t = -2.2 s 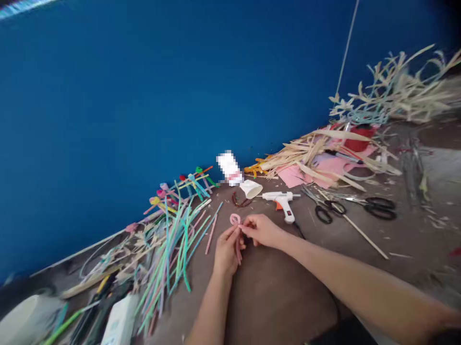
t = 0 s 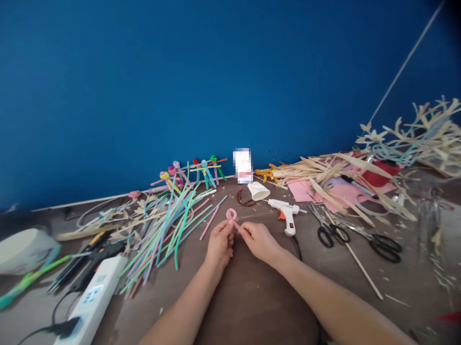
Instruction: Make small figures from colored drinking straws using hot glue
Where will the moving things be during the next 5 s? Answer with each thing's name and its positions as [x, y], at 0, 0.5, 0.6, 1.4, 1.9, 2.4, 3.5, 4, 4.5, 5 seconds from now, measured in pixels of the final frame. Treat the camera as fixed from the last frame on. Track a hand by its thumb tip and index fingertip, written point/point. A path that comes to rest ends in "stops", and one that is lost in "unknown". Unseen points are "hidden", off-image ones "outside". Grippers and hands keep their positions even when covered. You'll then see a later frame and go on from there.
pink looped pipe cleaner: [233, 221] [229, 220] [231, 219] [239, 213] [235, 221] [232, 232] [230, 236] [231, 223] [239, 201] [237, 190]
light blue pipe cleaner: hidden hidden hidden hidden hidden hidden hidden [274, 273] [263, 232] [249, 181]
left hand: [234, 220]/[236, 222] [229, 218]/[234, 220] [232, 218]/[237, 222] [235, 219]/[239, 215] [183, 207]/[181, 200] [163, 206]/[163, 201] [222, 244]/[221, 240] [230, 224]/[233, 229] [238, 199]/[240, 199] [236, 185]/[240, 185]
right hand: [241, 230]/[240, 237] [238, 231]/[237, 239] [240, 229]/[239, 238] [246, 220]/[243, 226] [245, 226]/[243, 231] [241, 234]/[241, 237] unknown

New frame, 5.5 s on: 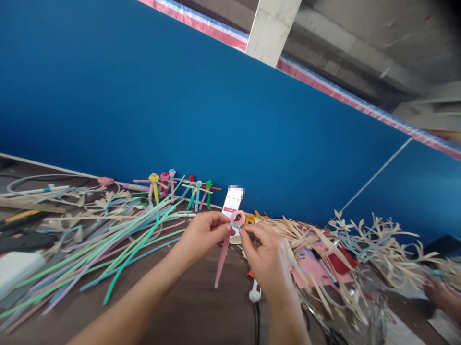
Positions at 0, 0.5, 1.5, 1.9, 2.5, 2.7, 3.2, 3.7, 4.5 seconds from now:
pink looped pipe cleaner: [230, 230] [231, 231] [210, 255] [210, 260] [210, 257] [211, 257] [211, 257] [208, 245] [198, 247]
light blue pipe cleaner: [238, 227] [238, 226] [265, 259] [266, 259] [273, 286] [273, 290] [274, 293] [268, 320] outside
left hand: [235, 227]/[235, 229] [236, 227]/[237, 230] [211, 251]/[207, 252] [212, 254]/[206, 258] [213, 250]/[207, 258] [213, 249]/[205, 257] [212, 250]/[205, 263] [208, 248]/[202, 256] [201, 244]/[196, 249]
right hand: [246, 231]/[239, 230] [246, 230]/[242, 233] [222, 250]/[220, 255] [224, 251]/[222, 257] [223, 255]/[221, 258] [223, 254]/[220, 258] [223, 255]/[220, 258] [211, 266]/[210, 261] [221, 280]/[225, 272]

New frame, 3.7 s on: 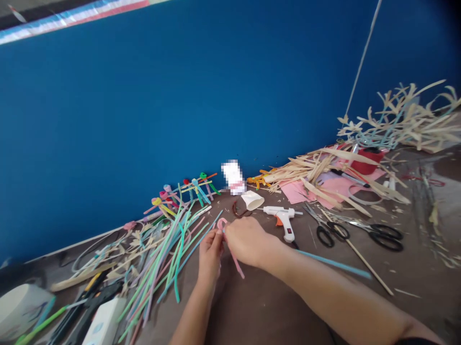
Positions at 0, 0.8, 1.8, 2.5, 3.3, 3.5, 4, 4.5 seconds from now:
pink looped pipe cleaner: [222, 228] [218, 233] [227, 235] stops
light blue pipe cleaner: [301, 253] [277, 290] [244, 299] [245, 296] stops
white hot glue gun: [282, 216] [282, 216] [279, 214] [249, 235] [247, 234] [247, 235] [249, 234] [270, 214]
left hand: [224, 230]/[225, 237] [218, 229]/[219, 235] [226, 231]/[232, 237] stops
right hand: [232, 242]/[231, 238] [239, 250]/[244, 240] [278, 226]/[280, 223] [255, 246]/[255, 234] [254, 246]/[255, 234] [253, 246]/[255, 235] [256, 245]/[259, 238] [271, 212]/[274, 220]

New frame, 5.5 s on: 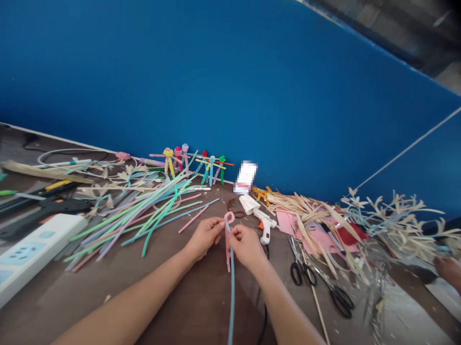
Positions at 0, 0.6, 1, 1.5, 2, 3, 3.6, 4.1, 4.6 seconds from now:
pink looped pipe cleaner: [228, 225] [228, 228] [227, 229] [228, 231] [231, 236] [232, 252] stops
light blue pipe cleaner: [233, 286] [265, 284] [267, 284] [267, 276] [243, 237] [276, 233] [276, 229] stops
left hand: [228, 222]/[229, 226] [228, 222]/[230, 229] [229, 223]/[227, 230] [229, 226]/[228, 233] [234, 232]/[231, 239] [232, 255]/[230, 265] [239, 253]/[235, 259] [242, 250]/[237, 261] [242, 248]/[238, 259]
right hand: [230, 237]/[228, 241] [237, 232]/[233, 236] [237, 235]/[234, 240] [238, 235]/[238, 241] [242, 238]/[243, 244] [237, 249]/[236, 248] [239, 240]/[239, 243] stops

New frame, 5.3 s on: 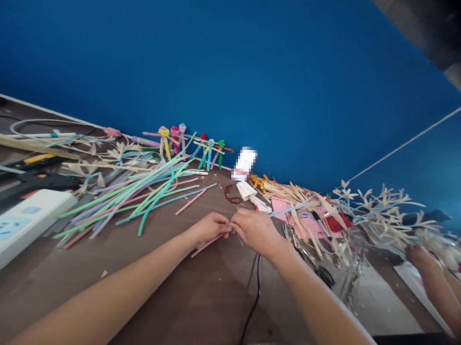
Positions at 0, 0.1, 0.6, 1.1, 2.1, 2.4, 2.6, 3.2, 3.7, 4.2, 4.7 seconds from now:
pink looped pipe cleaner: [223, 233] [225, 229] [230, 220] [232, 222] [231, 218] [231, 218] [231, 218] [231, 219] [229, 221] [229, 223] [227, 216]
light blue pipe cleaner: [273, 215] [273, 215] [278, 224] [283, 231] [270, 233] [269, 234] [269, 234] [269, 237] [269, 236] [268, 236] [271, 225]
left hand: [234, 229]/[231, 236] [232, 226]/[230, 232] [232, 219]/[229, 225] [232, 222]/[231, 226] [233, 216]/[225, 227] [234, 218]/[228, 226] [233, 218]/[228, 225] [233, 219]/[230, 225] [230, 222]/[224, 224] [231, 224]/[226, 229] [230, 216]/[225, 219]
right hand: [234, 224]/[236, 227] [233, 224]/[236, 227] [240, 227]/[235, 227] [244, 226]/[238, 228] [237, 220]/[233, 225] [237, 220]/[233, 226] [236, 220]/[233, 226] [236, 220]/[230, 225] [236, 223]/[233, 224] [238, 223]/[234, 223] [245, 220]/[239, 216]

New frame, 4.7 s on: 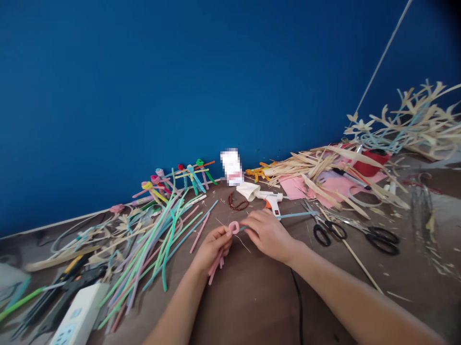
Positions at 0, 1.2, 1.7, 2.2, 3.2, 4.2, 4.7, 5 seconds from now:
pink looped pipe cleaner: [231, 232] [246, 249] [234, 236] [228, 229] [225, 228] [227, 231] [243, 246] [249, 247]
light blue pipe cleaner: [279, 218] [246, 192] [291, 260] [284, 273] [294, 246] [269, 223] [237, 209] [243, 191]
left hand: [233, 232]/[232, 235] [241, 250]/[237, 261] [232, 239]/[233, 247] [228, 227]/[230, 238] [224, 226]/[224, 236] [226, 229]/[230, 236] [239, 249]/[245, 251] [242, 249]/[243, 256]
right hand: [249, 228]/[242, 226] [241, 234]/[245, 244] [240, 237]/[232, 231] [239, 242]/[225, 234] [241, 233]/[230, 230] [241, 230]/[242, 229] [239, 234]/[241, 235] [241, 233]/[242, 233]

